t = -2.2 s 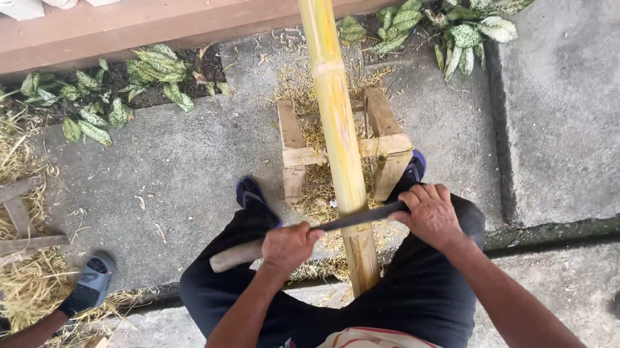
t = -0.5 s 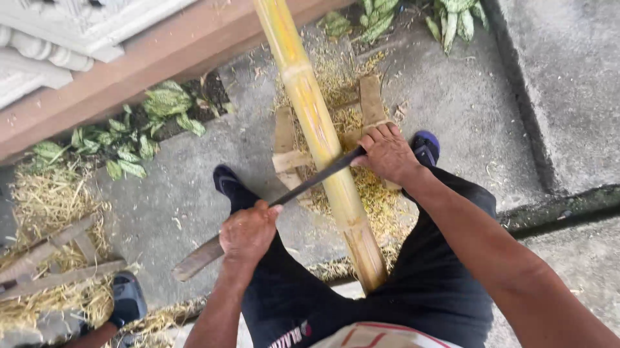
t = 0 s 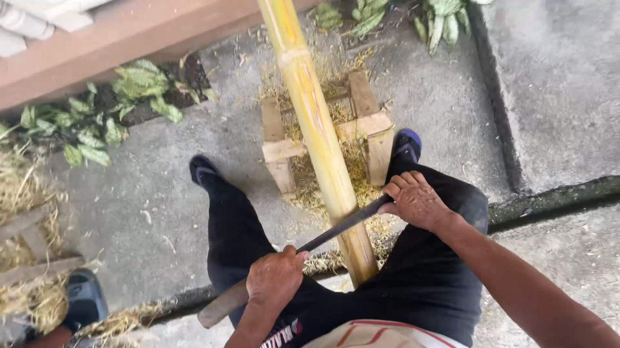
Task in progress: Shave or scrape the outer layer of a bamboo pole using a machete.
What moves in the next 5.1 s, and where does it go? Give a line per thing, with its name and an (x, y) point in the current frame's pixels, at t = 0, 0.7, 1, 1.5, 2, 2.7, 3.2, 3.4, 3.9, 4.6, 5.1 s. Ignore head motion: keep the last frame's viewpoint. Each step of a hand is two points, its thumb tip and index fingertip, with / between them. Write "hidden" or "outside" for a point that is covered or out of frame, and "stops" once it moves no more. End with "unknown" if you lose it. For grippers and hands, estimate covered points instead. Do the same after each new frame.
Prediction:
left hand: (305, 247)/(290, 255) (297, 223)/(281, 232) (298, 232)/(282, 240) (302, 230)/(286, 238) (306, 230)/(289, 241) (294, 222)/(281, 235) (286, 219)/(273, 227) (272, 179)/(261, 187) (279, 192)/(272, 207) (293, 268)/(283, 253) (290, 254)/(281, 250)
right hand: (381, 207)/(391, 186) (374, 192)/(388, 169) (379, 216)/(393, 193) (382, 204)/(396, 181) (387, 211)/(402, 190) (375, 198)/(390, 176) (369, 203)/(385, 179) (360, 142)/(370, 119) (324, 143)/(336, 119) (395, 224)/(400, 212) (407, 213)/(402, 209)

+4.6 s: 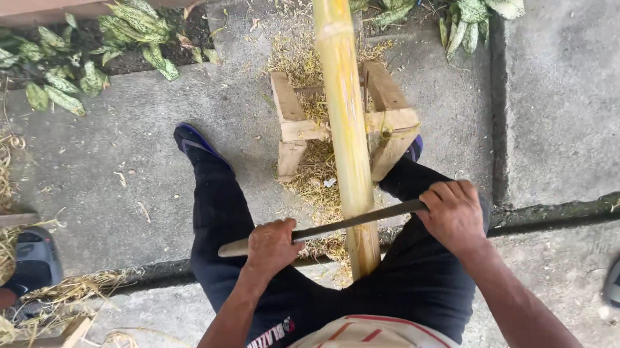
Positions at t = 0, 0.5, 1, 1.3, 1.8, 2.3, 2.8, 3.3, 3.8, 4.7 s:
left hand: (303, 247)/(292, 230) (299, 232)/(291, 228) (304, 219)/(298, 213) (301, 221)/(295, 214) (300, 227)/(295, 221) (306, 205)/(301, 198) (314, 217)/(311, 214) (316, 221)/(311, 214) (330, 195)/(320, 189) (318, 196)/(313, 196)
right hand: (416, 208)/(423, 197) (423, 201)/(419, 196) (428, 201)/(423, 194) (429, 197)/(424, 191) (427, 206)/(424, 204) (435, 194)/(428, 184) (436, 189)/(428, 184) (427, 188)/(420, 181) (415, 152)/(417, 152) (398, 189)/(418, 169)

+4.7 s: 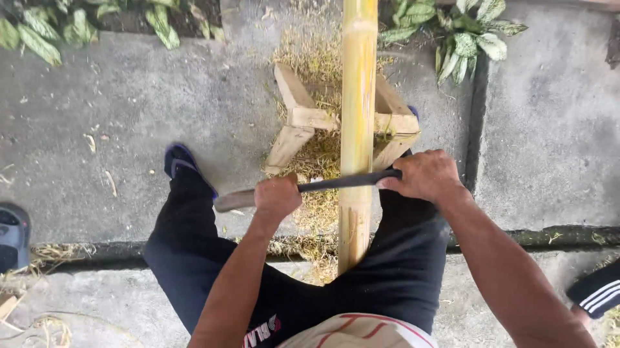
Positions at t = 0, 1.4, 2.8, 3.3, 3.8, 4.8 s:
left hand: (300, 199)/(294, 199) (311, 199)/(306, 196) (306, 207)/(301, 210) (297, 228)/(293, 214) (286, 186)/(277, 180) (283, 99)/(272, 101)
right hand: (382, 198)/(402, 183) (390, 205)/(420, 198) (391, 212)/(417, 205) (407, 207)/(429, 197) (412, 177)/(414, 166) (417, 92)/(413, 96)

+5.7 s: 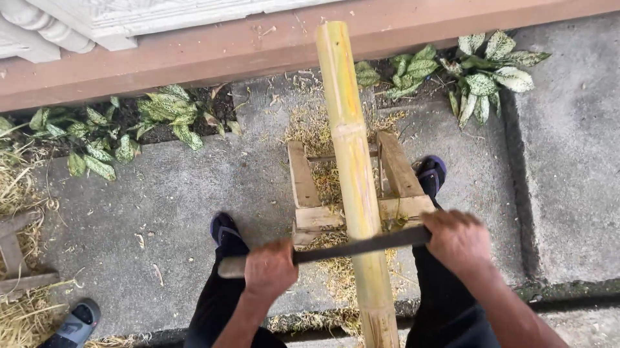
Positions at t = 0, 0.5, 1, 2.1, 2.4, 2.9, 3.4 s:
left hand: (286, 251)/(283, 253) (278, 189)/(273, 190) (284, 241)/(280, 242) (277, 172)/(272, 173) (281, 161)/(277, 167) (286, 150)/(284, 151) (299, 266)/(298, 269)
right hand: (427, 218)/(425, 214) (415, 145)/(416, 148) (419, 210)/(422, 207) (415, 146)/(409, 143) (414, 147)/(410, 144) (420, 142)/(413, 137) (432, 242)/(428, 229)

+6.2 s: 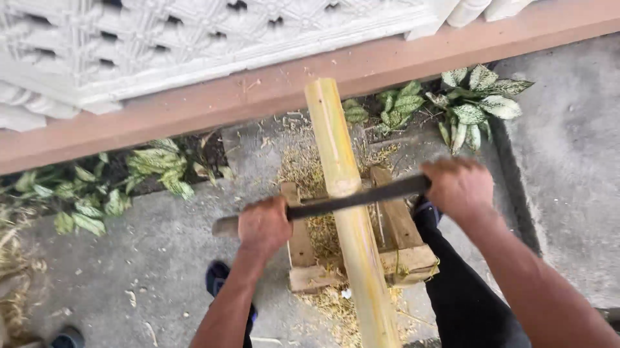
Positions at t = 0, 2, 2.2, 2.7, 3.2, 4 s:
left hand: (283, 186)/(280, 188) (291, 211)/(284, 208) (293, 203)/(282, 202) (297, 205)/(289, 205) (295, 186)/(290, 193) (299, 191)/(300, 190)
right hand: (431, 152)/(431, 157) (429, 181)/(430, 180) (427, 183)/(429, 188) (435, 167)/(429, 168) (434, 141)/(430, 135) (453, 144)/(441, 140)

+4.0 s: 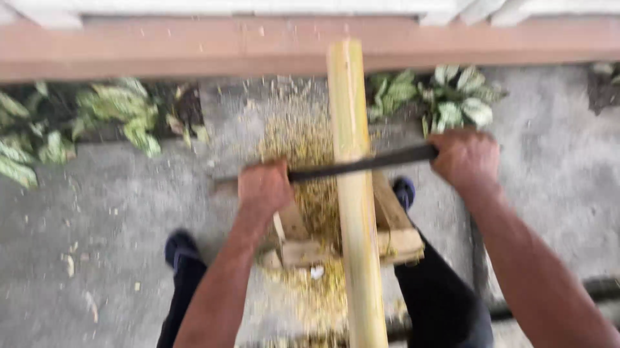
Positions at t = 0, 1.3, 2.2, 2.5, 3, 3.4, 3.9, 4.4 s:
left hand: (285, 178)/(284, 177) (282, 193)/(277, 189) (270, 220)/(267, 222) (266, 245)/(262, 252) (258, 233)/(255, 240) (270, 292)/(271, 291) (250, 304)/(248, 298) (243, 223)/(237, 224)
right hand: (440, 148)/(429, 144) (429, 173)/(434, 180) (406, 205)/(403, 202) (408, 229)/(406, 225) (402, 212)/(399, 212) (413, 256)/(407, 246) (390, 253)/(390, 251) (378, 179)/(387, 188)

